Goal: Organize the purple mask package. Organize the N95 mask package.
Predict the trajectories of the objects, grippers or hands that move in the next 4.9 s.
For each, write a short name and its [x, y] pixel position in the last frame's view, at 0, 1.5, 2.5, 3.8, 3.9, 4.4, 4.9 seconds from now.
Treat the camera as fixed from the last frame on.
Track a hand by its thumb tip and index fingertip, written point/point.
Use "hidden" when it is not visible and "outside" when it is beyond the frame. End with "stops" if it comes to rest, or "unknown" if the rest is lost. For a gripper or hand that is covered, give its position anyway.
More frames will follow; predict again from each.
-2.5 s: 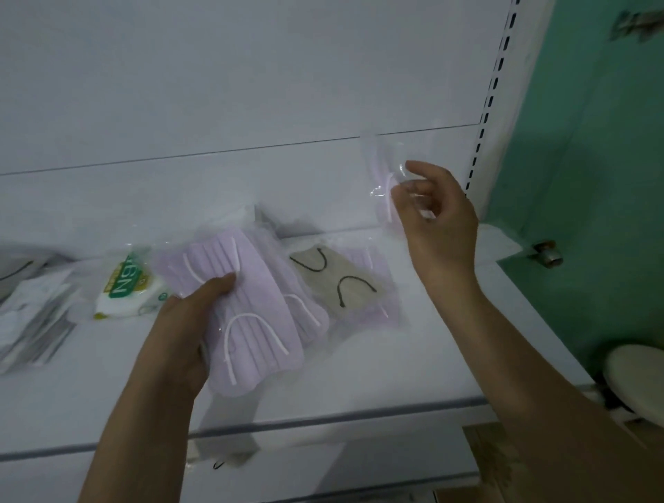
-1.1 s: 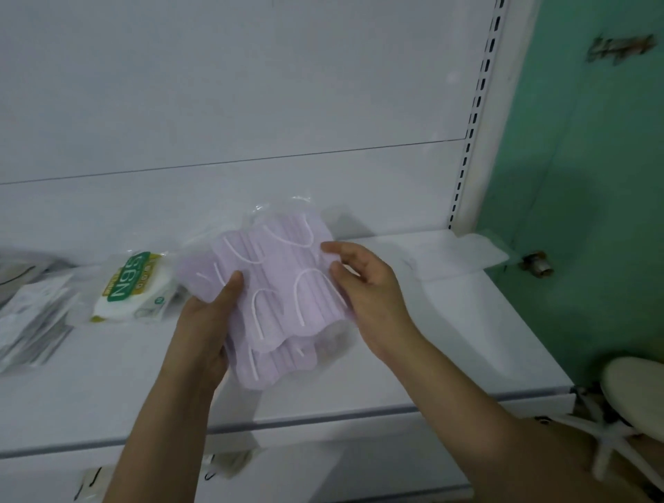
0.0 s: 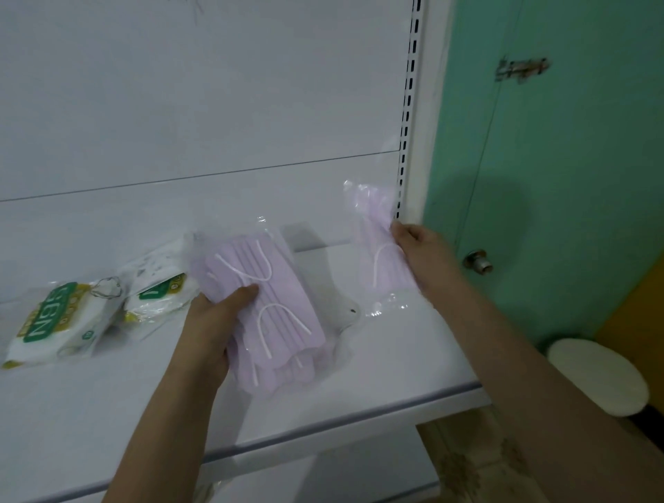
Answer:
stack of purple mask packs: [265, 322] outside outside outside stops
N95 mask pack: [60, 322] [60, 322] [60, 322] [4, 331] [4, 329] outside outside
N95 mask pack: [161, 290] [161, 290] [161, 290] [131, 305] [123, 298] outside outside
left hand: [256, 288]/[246, 271] outside outside outside outside outside outside
right hand: [393, 220]/[384, 232] outside outside [134, 325]/[149, 295] [152, 288]/[159, 285] outside outside

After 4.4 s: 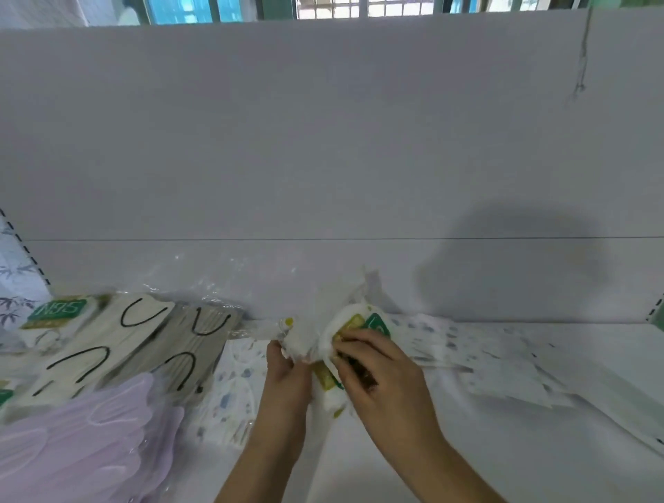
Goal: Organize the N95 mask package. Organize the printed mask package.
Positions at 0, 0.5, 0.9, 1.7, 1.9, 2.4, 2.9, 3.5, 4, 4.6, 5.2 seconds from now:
N95 mask pack: [324, 373] [238, 334] outside outside outside hidden hidden hidden hidden hidden hidden
N95 mask pack: [358, 337] [259, 330] outside outside outside hidden hidden hidden [113, 305] [113, 305] hidden
bunch of printed mask packs: hidden hidden hidden hidden hidden [270, 347] [389, 316] [380, 370] [379, 344] [374, 351] [376, 363]
purple mask pack: hidden hidden hidden hidden hidden hidden hidden [411, 325] [492, 368] stops
left hand: [323, 349]/[311, 334] [253, 322]/[251, 318] outside outside outside [258, 370]/[267, 349] [399, 342]/[386, 345] [381, 359]/[370, 346] [370, 330]/[373, 337] [363, 340]/[367, 336] [367, 348]/[367, 349]
right hand: [336, 354]/[333, 348] [267, 279]/[249, 276] [26, 344]/[77, 325] outside/[24, 309] outside/[13, 282] [336, 334]/[360, 291] [409, 327]/[413, 331] [404, 341]/[405, 331] [383, 365]/[388, 354] [415, 336]/[406, 329] [461, 346]/[479, 305]

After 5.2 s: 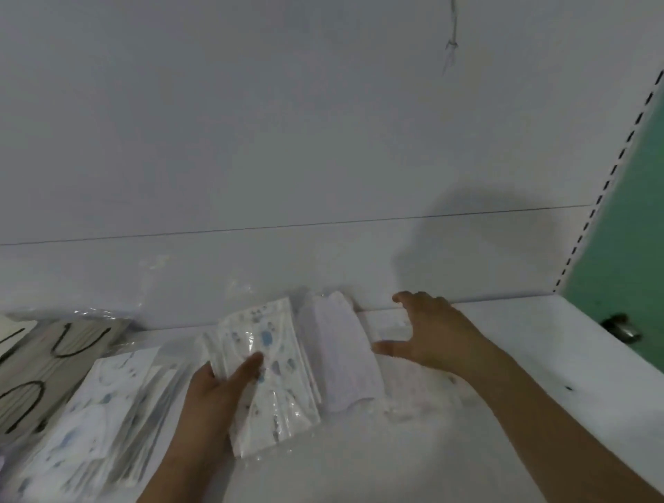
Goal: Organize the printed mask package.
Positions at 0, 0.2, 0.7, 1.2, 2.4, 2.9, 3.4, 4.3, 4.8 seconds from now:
bunch of printed mask packs: [268, 373] [286, 385] [289, 372] [308, 372] [314, 384] [312, 384] [305, 373] [229, 349] [194, 351]
printed mask pack: [415, 379] [426, 372] [322, 369] [325, 363] hidden hidden hidden hidden hidden
printed mask pack: hidden hidden [441, 353] hidden [323, 370] hidden hidden hidden hidden
printed mask pack: hidden [405, 414] [405, 414] [405, 414] [419, 411] [405, 369] [313, 365] hidden hidden
printed mask pack: [229, 360] [229, 360] [229, 360] [229, 360] [229, 360] [229, 360] [229, 360] [229, 360] [278, 369]
purple mask pack: [340, 353] [340, 353] [340, 353] [340, 353] [340, 353] [340, 353] [340, 353] [351, 369] [400, 338]
left hand: [263, 355]/[266, 357] [282, 360]/[287, 367] [303, 363]/[299, 344] [304, 364]/[305, 348] [307, 371]/[309, 359] [304, 372]/[306, 355] [280, 346]/[313, 346] [221, 334]/[209, 322] [188, 345]/[169, 330]
right hand: [373, 342]/[396, 295] [413, 363]/[420, 334] [324, 385]/[320, 351] [374, 338]/[391, 308] [449, 401]/[442, 388] [435, 335]/[431, 337] [309, 382]/[311, 345] [347, 372]/[347, 322] [288, 378]/[283, 340]

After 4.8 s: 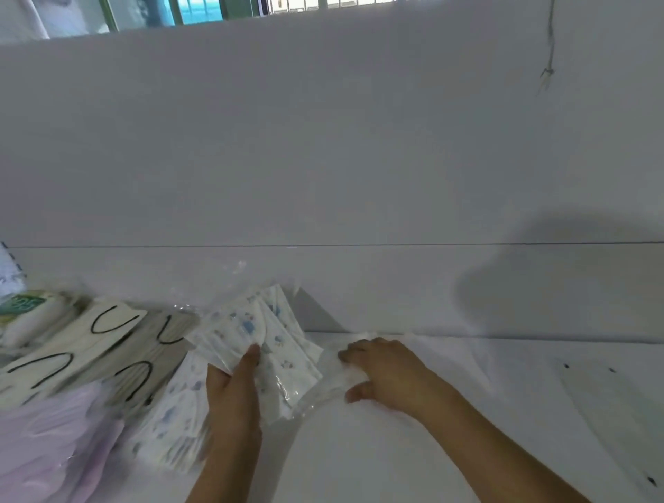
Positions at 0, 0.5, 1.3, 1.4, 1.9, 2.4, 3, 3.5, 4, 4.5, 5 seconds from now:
bunch of printed mask packs: [261, 351] [278, 358] [251, 354] [255, 354] [298, 371] [315, 381] [330, 389] [325, 355] [333, 382] [323, 373] [343, 375]
printed mask pack: [332, 379] [350, 328] [277, 369] [281, 369] hidden hidden hidden hidden hidden hidden hidden
printed mask pack: hidden hidden [370, 373] [363, 381] [345, 332] [331, 372] hidden hidden hidden hidden hidden
printed mask pack: hidden hidden hidden hidden [427, 421] [460, 422] [399, 401] [315, 473] [335, 349] hidden hidden
left hand: [256, 345]/[242, 329] [280, 351]/[271, 337] [243, 337]/[210, 329] [247, 337]/[216, 328] [290, 342]/[275, 333] [311, 362]/[291, 343] [341, 370]/[334, 358] [331, 378]/[329, 378] [304, 350]/[321, 351] [336, 381]/[314, 335] [335, 413]/[318, 347]
right hand: [342, 389]/[339, 351] [371, 333]/[361, 306] [353, 368]/[354, 349] [344, 385]/[341, 361] [357, 318]/[349, 324] [428, 432]/[413, 355] [438, 301]/[435, 283] [325, 454]/[329, 381] [374, 378]/[369, 384] [334, 419]/[320, 394] [328, 400]/[362, 305]

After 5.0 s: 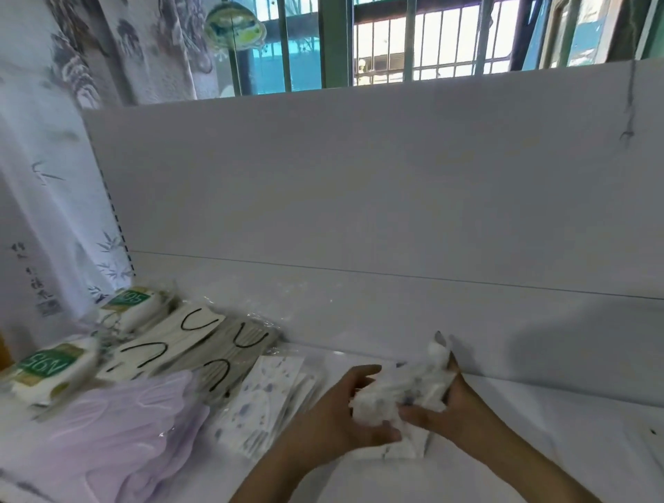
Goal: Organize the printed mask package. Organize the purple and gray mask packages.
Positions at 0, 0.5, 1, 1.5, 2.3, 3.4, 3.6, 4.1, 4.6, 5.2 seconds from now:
bunch of printed mask packs: [405, 399] [367, 400] [347, 381] [355, 384] stops
purple mask pack: hidden hidden hidden [578, 493] [530, 454] [606, 456] [552, 502] outside outside [301, 379]
gray mask pack with black loops: outside outside outside outside outside outside outside outside [566, 483] [354, 376]
left hand: [398, 433]/[382, 368] [303, 472]/[293, 379] [314, 404]/[314, 326] [569, 457]/[540, 451] [538, 439]/[518, 422] [540, 428]/[573, 438] [491, 481]/outside [546, 489]/[474, 417] [521, 486]/[511, 454] [319, 391]/[314, 370]
right hand: [391, 420]/[424, 335] [364, 379]/[363, 374] [366, 346]/[402, 332] outside/[597, 460] [571, 501]/[614, 436] outside outside outside/[661, 502] [565, 466]/[553, 447] [370, 366]/[359, 353]

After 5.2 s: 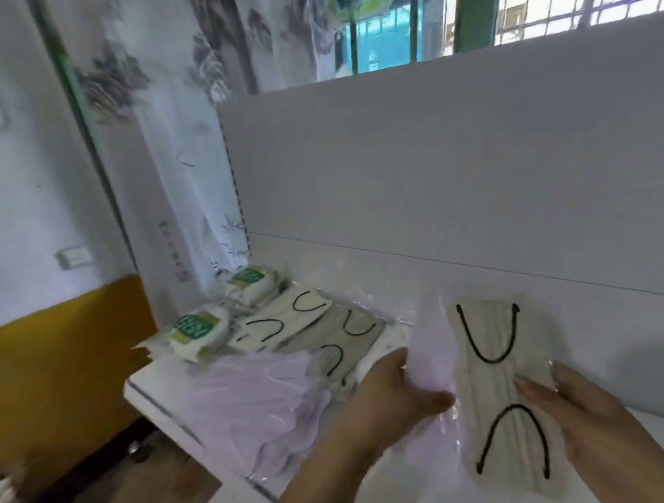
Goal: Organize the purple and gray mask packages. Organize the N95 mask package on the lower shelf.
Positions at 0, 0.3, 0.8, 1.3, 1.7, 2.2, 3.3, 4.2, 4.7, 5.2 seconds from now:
purple mask pack: [434, 384] [273, 332] [256, 373] [220, 377] [220, 377] hidden hidden hidden hidden hidden
gray mask pack with black loops: [503, 392] [398, 346] [324, 310] [312, 321] [312, 321] hidden hidden hidden hidden hidden
left hand: [449, 399]/[439, 374] [256, 326]/[236, 338] [244, 380]/[266, 342] [264, 366]/[285, 333] outside/[433, 449] outside outside outside outside outside
right hand: [514, 381]/[497, 363] [406, 336]/[399, 327] [340, 314]/[341, 318] [348, 316]/[370, 300] [495, 405]/[520, 364] outside outside outside outside outside

